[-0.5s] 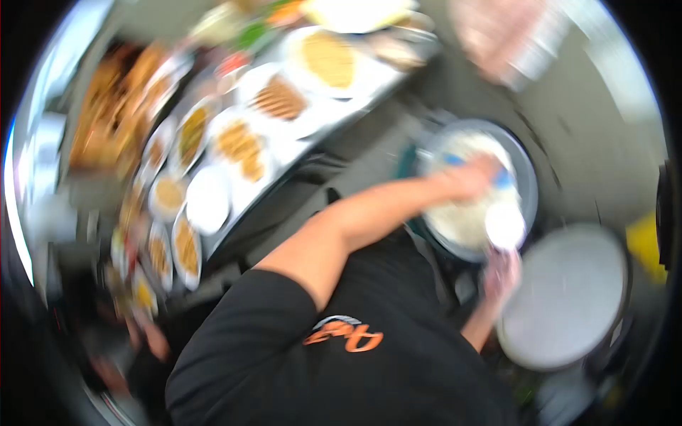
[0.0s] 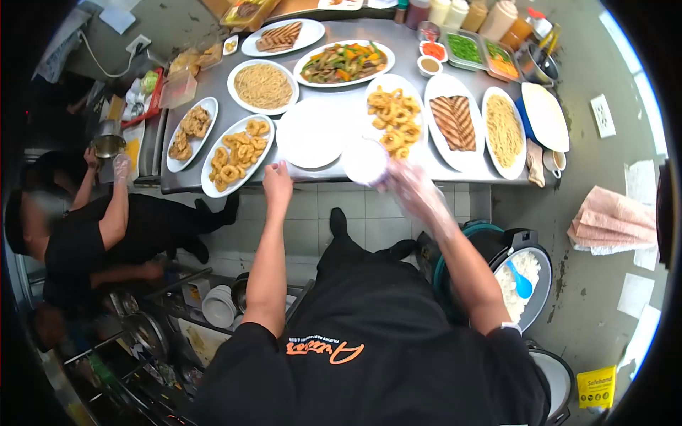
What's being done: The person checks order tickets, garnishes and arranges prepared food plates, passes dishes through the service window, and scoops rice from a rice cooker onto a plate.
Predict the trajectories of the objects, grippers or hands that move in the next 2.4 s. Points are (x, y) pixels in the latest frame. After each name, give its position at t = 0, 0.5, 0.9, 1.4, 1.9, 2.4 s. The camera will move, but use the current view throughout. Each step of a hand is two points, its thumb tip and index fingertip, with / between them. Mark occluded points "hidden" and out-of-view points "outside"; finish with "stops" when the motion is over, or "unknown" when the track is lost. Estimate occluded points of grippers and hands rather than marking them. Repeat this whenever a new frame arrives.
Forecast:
small purple rice cup: (364, 161) (296, 119) (531, 213) hidden hidden hidden
round white plate: (311, 134) (311, 134) (311, 134) (309, 116) (298, 25) (296, 14)
left hand: (287, 162)/(281, 166) (290, 150)/(289, 154) (289, 156)/(285, 153) (273, 136)/(272, 132) (269, 41)/(267, 41) (275, 29)/(273, 30)
right hand: (396, 169)/(388, 176) (308, 124)/(304, 115) (523, 224)/(524, 217) (495, 204)/(493, 199) (333, 14)/(328, 23) (367, 7)/(361, 9)

